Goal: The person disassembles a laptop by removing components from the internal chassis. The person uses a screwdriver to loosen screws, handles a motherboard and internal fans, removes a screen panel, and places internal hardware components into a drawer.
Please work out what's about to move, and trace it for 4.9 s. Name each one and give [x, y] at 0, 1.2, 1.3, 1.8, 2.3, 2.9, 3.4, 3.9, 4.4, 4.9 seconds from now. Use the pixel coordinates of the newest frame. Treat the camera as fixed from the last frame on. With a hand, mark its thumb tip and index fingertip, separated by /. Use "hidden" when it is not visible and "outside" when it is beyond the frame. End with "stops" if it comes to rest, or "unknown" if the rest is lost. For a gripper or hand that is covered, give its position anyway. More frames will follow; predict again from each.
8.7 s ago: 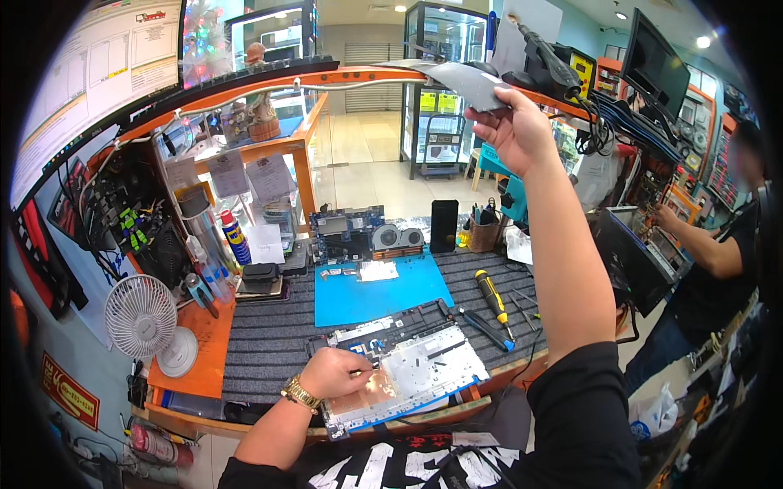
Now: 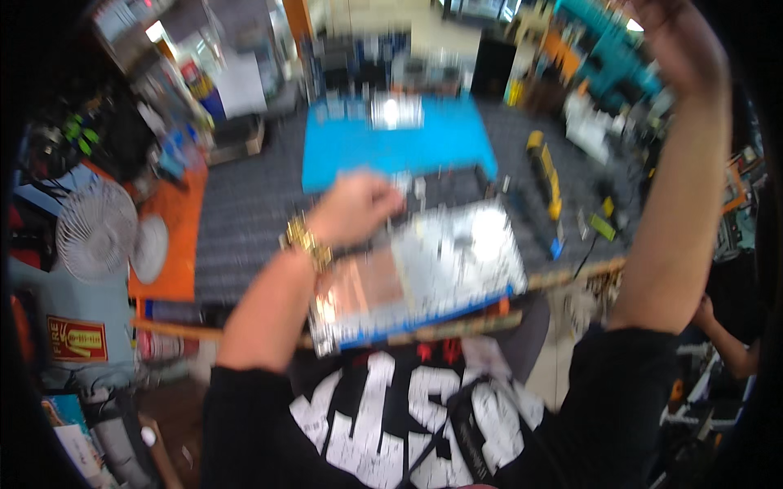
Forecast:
black laptop keyboard with yellow ribbon cable: hidden hidden hidden hidden outside [428, 23] [439, 63] [434, 63] [433, 60] [436, 55]

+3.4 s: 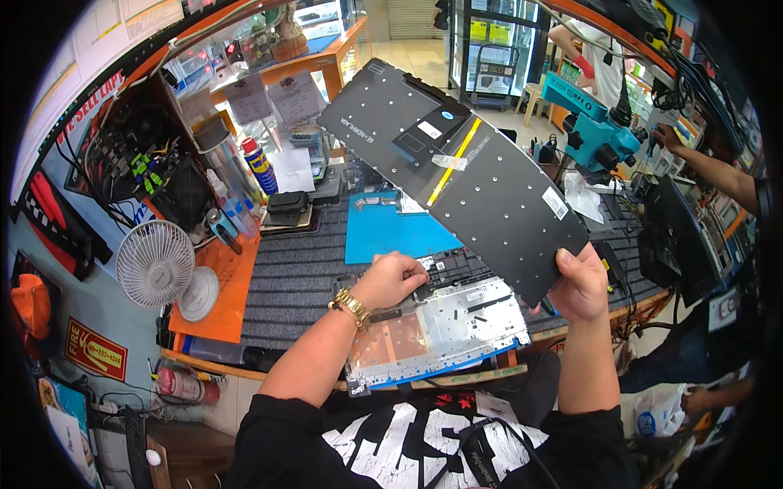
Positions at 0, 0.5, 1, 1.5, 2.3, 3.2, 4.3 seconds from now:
black laptop keyboard with yellow ribbon cable: [455, 171] [452, 170] [451, 170] [453, 166] outside hidden hidden
laptop top chassis with silver and copper plate: [434, 322] [434, 322] [434, 322] [434, 322] [434, 322] [434, 322] [418, 319]
blue and black utility knife: [547, 304] [547, 304] [547, 304] [547, 304] [547, 304] [547, 304] [513, 303]
left hand: [426, 281]/[423, 280] [425, 281]/[423, 281] [426, 281]/[424, 281] [426, 281]/[423, 281] [426, 283]/[422, 282] [426, 278]/[424, 277] [366, 260]/[365, 254]
right hand: [568, 251]/[542, 223] [566, 254]/[541, 225] [568, 254]/[541, 230] [571, 254]/[545, 226] [587, 11]/[556, 6] [524, 250]/[532, 237] [529, 306]/[526, 278]

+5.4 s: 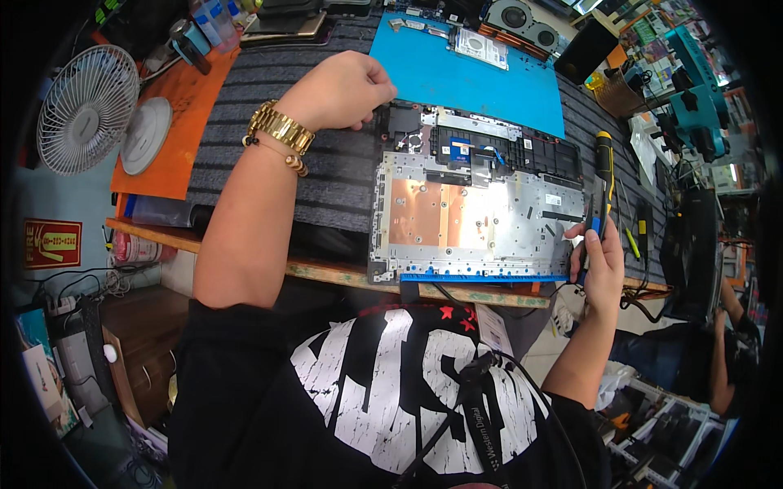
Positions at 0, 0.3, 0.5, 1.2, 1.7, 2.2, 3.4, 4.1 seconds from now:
laptop top chassis with silver and copper plate: [480, 196] [484, 197] [483, 201] [484, 208] [485, 219] stops
blue and black utility knife: [595, 231] [590, 238] [578, 237] [511, 213] [485, 224] [477, 213] [458, 202] [466, 199]
left hand: [396, 91]/[380, 100] [398, 116]/[392, 97] [399, 143]/[397, 99] [401, 147]/[395, 106] [416, 177]/[400, 124] [415, 183]/[417, 122] [408, 173]/[413, 121] [407, 172]/[415, 121]
right hand: [594, 229]/[586, 215] [592, 240]/[579, 217] [576, 242]/[558, 217] [521, 228]/[514, 190] [499, 251]/[483, 211] [496, 242]/[477, 209] [478, 237]/[456, 197] [473, 240]/[454, 199]

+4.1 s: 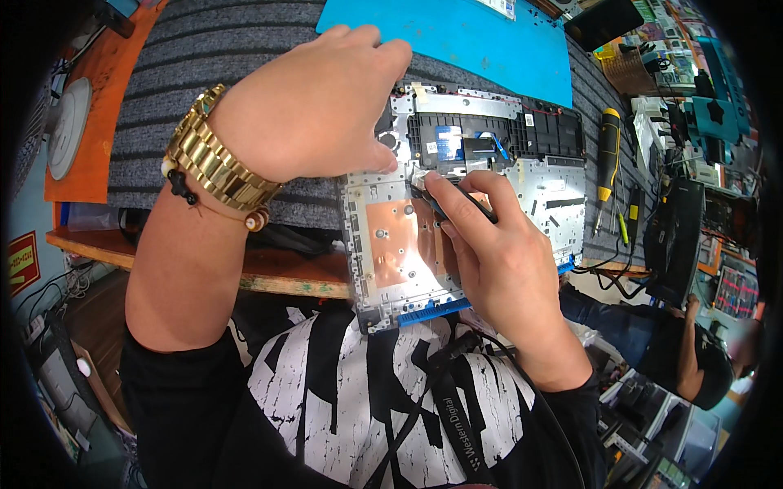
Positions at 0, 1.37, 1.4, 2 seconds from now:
laptop top chassis with silver and copper plate: [467, 204] [472, 208] [473, 208] [481, 213]
blue and black utility knife: [462, 202] [431, 202] [432, 202] [471, 198]
left hand: [373, 142]/[387, 73] [368, 157]/[388, 74] [369, 158]/[388, 75] [377, 159]/[398, 73]
right hand: [458, 236]/[437, 184] [451, 230]/[437, 181] [450, 229]/[437, 181] [476, 222]/[460, 181]

